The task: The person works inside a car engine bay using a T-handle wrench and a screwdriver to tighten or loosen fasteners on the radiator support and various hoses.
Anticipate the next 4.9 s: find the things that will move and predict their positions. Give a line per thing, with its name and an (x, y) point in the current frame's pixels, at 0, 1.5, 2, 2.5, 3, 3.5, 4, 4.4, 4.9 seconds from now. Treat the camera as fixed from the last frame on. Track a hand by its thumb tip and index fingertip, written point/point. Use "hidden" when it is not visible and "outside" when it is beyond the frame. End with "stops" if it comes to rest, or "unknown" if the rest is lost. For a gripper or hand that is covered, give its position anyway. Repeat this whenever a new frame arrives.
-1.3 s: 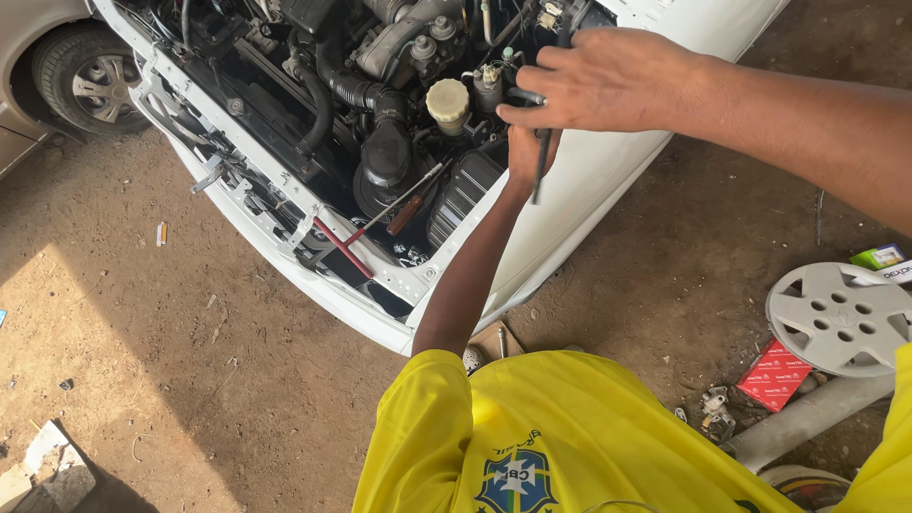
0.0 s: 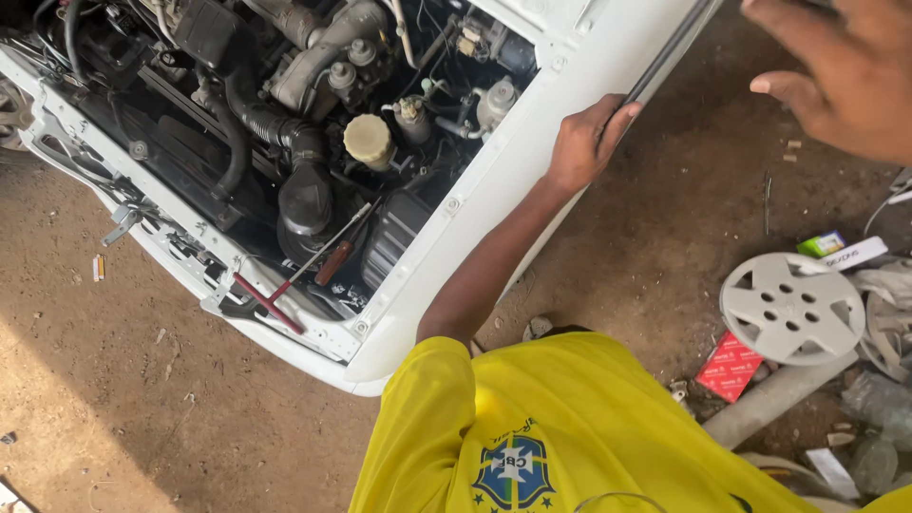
black T-handle wrench: (656, 68) (588, 18) (596, 19) outside outside outside outside outside outside
left hand: (637, 109)/(628, 101) (584, 30)/(566, 42) (584, 20)/(570, 31) (582, 28)/(570, 22) (580, 37)/(572, 25) (575, 36)/(571, 16) (592, 19)/(579, 41) (581, 10)/(576, 23) (584, 10)/(576, 28)
right hand: (752, 80)/(769, 9) outside outside outside outside outside outside outside outside

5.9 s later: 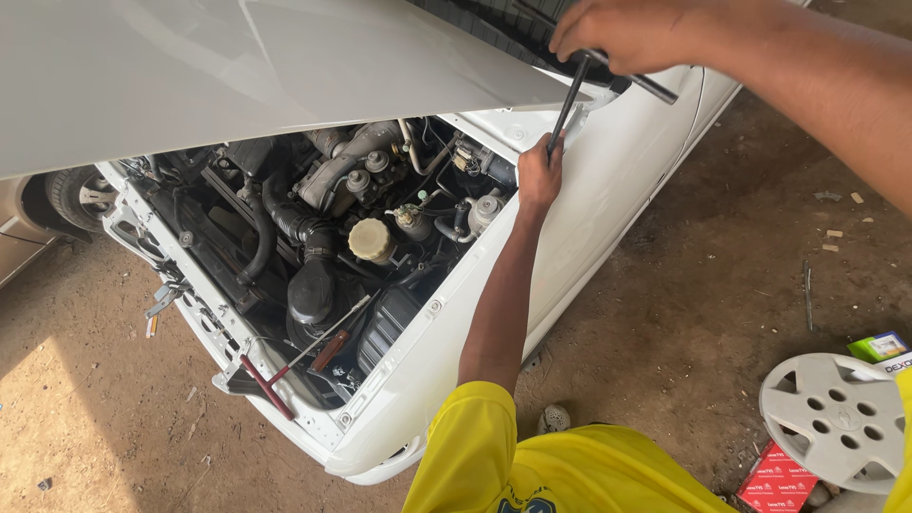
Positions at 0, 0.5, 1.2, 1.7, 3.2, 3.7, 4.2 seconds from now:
black T-handle wrench: (566, 110) (559, 117) (562, 120) (558, 118) (584, 124) (583, 122) (577, 136)
left hand: (562, 134)/(558, 148) (556, 135)/(553, 149) (557, 140)/(551, 151) (557, 135)/(552, 153) (572, 141)/(565, 148) (573, 144)/(568, 146) (582, 138)/(568, 150)
right hand: (607, 54)/(557, 47) (600, 43)/(557, 47) (611, 78)/(583, 52) (599, 69)/(585, 42) unknown

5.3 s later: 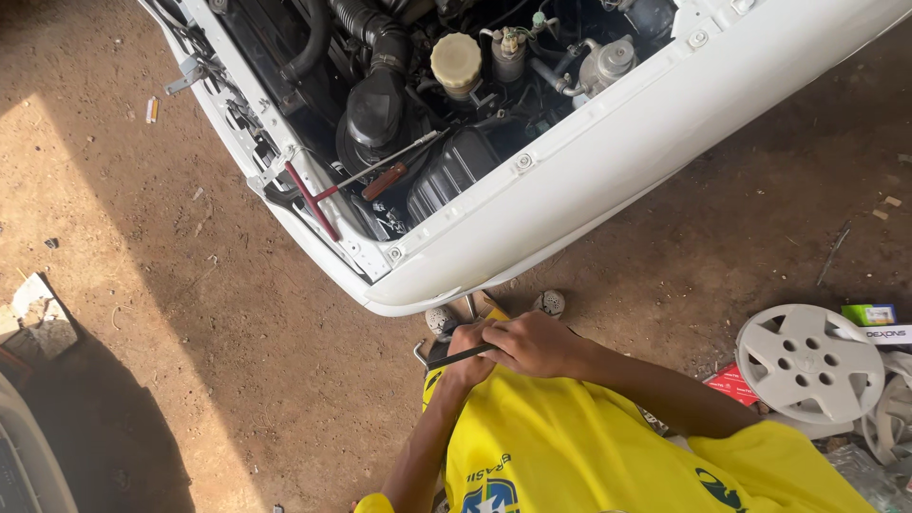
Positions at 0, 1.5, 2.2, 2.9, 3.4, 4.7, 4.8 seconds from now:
black T-handle wrench: (467, 355) (203, 377) (128, 238) (138, 186) (151, 144) (203, 108) (205, 106)
left hand: (505, 343)/(499, 335) (246, 365)/(252, 363) (177, 246)/(183, 245) (162, 209)/(169, 209) (191, 163)/(202, 162) (189, 110)/(195, 119) (194, 106)/(200, 118)
right hand: (486, 359)/(495, 345) (191, 386)/(193, 371) (104, 246)/(117, 240) (102, 187)/(126, 182) (94, 145)/(121, 136) (401, 211)/(413, 219) (411, 216)/(422, 219)

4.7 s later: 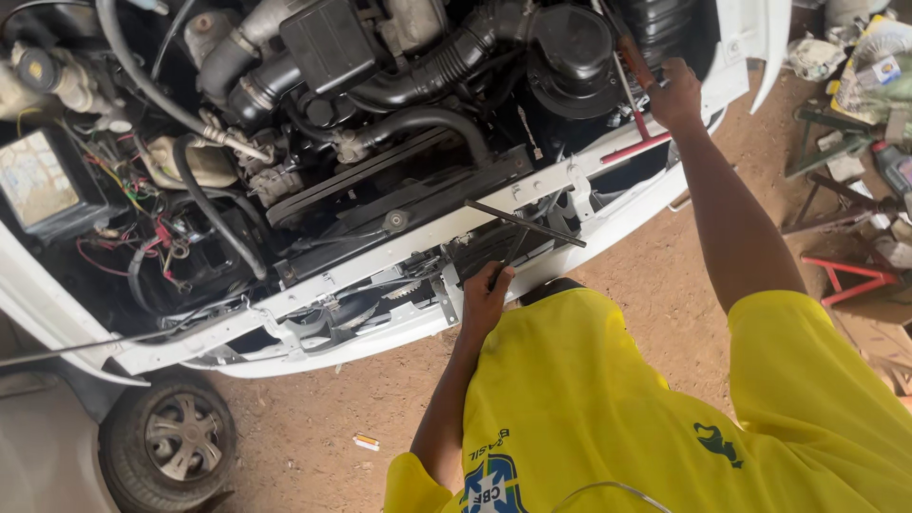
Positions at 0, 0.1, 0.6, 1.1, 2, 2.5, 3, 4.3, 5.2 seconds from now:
black T-handle wrench: (506, 259) (502, 255) (496, 246) (470, 223) (432, 263) (427, 288) (423, 298) (557, 199) (659, 52)
orange-handled screwdriver: (627, 47) (630, 42) (651, 33) (588, 122) (482, 277) (474, 290) (494, 300) (617, 220) (703, 92)
left hand: (509, 269)/(511, 275) (506, 264)/(511, 269) (508, 256)/(506, 242) (493, 238)/(496, 226) (447, 243)/(466, 246) (428, 262)/(452, 264) (423, 270)/(445, 265) (527, 203)/(521, 192) (632, 43)/(642, 38)
right hand: (644, 75)/(663, 55) (647, 71)/(657, 53) (658, 68)/(666, 57) (622, 161)/(609, 164) (503, 273)/(509, 296) (488, 294)/(497, 296) (512, 312)/(510, 296) (613, 253)/(608, 242) (651, 133)/(667, 134)

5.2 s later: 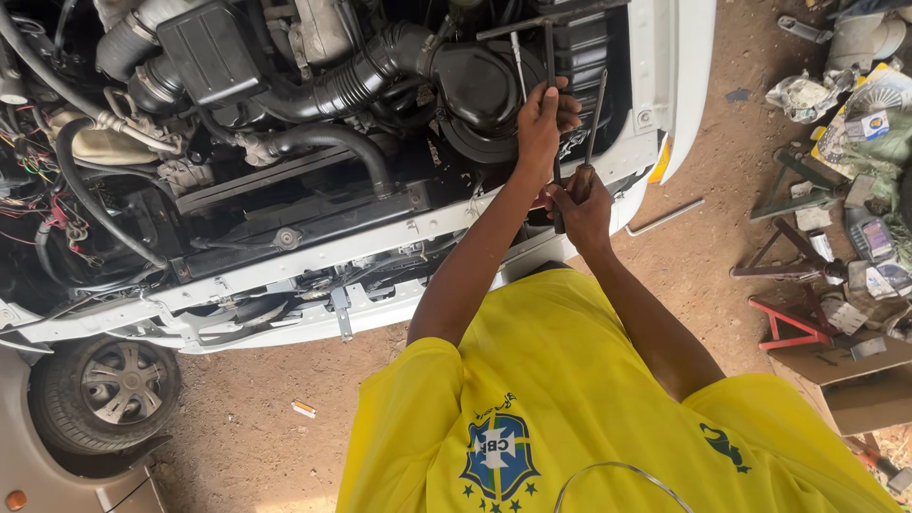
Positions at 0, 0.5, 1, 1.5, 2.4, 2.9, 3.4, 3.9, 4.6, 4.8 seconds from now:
black T-handle wrench: (551, 111) (549, 105) (529, 121) stops
orange-handled screwdriver: (587, 162) (575, 136) (570, 147) (476, 212) (485, 199) (435, 231) (395, 278) (422, 249) (428, 185) (427, 185)
left hand: (552, 88)/(567, 83) (550, 108)/(551, 99) (494, 200)/(498, 196) (454, 199)/(461, 178) (428, 175)/(422, 159) (367, 215)/(374, 219) (338, 258)/(343, 257) (389, 236)/(387, 221) (425, 171)/(419, 161) (423, 176)/(418, 165)
right hand: (552, 186)/(567, 190) (555, 157)/(563, 159) (551, 165)/(569, 164) (493, 246)/(504, 236) (501, 213)/(507, 198) (450, 249)/(452, 225) (406, 298)/(407, 274) (426, 277)/(425, 259) (449, 201)/(445, 183) (447, 197)/(443, 181)

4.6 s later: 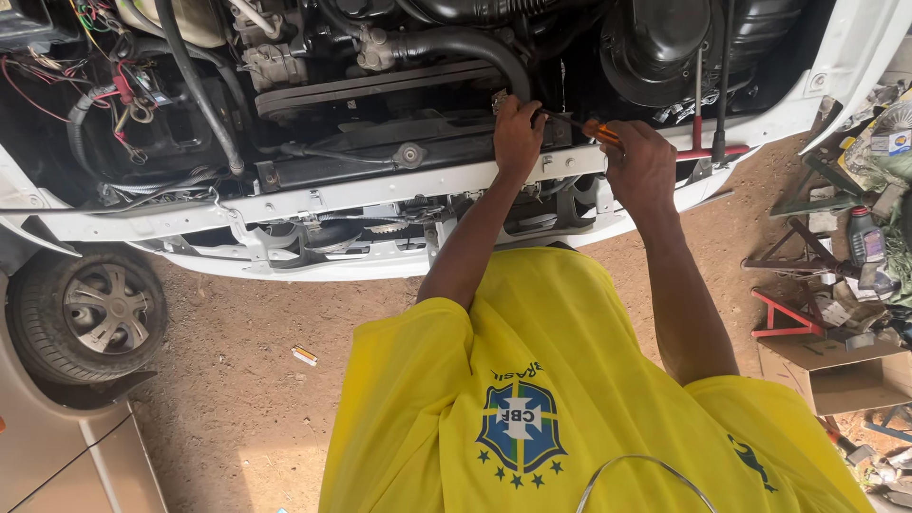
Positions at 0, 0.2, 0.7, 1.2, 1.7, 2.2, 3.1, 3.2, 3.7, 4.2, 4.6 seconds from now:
orange-handled screwdriver: (586, 127) (584, 127) (579, 123) (564, 114) (559, 109) (561, 111) (561, 111) (562, 111) (566, 108) (562, 120) (559, 118)
left hand: (545, 116)/(538, 104) (542, 122)/(536, 110) (544, 131)/(534, 118) (544, 121)/(540, 115) (539, 125)/(535, 117) (540, 127)/(533, 126) (537, 128)/(535, 122) (538, 128)/(535, 121) (538, 128)/(535, 122) stops
right hand: (607, 147)/(609, 126) (605, 142)/(607, 123) (600, 138)/(597, 120) (569, 119)/(573, 100) (579, 123)/(555, 103) (589, 111)/(594, 97) (576, 121)/(591, 104) (575, 126)/(570, 101) (568, 111)/(570, 100) (581, 123)/(588, 108) (578, 124)/(600, 115)

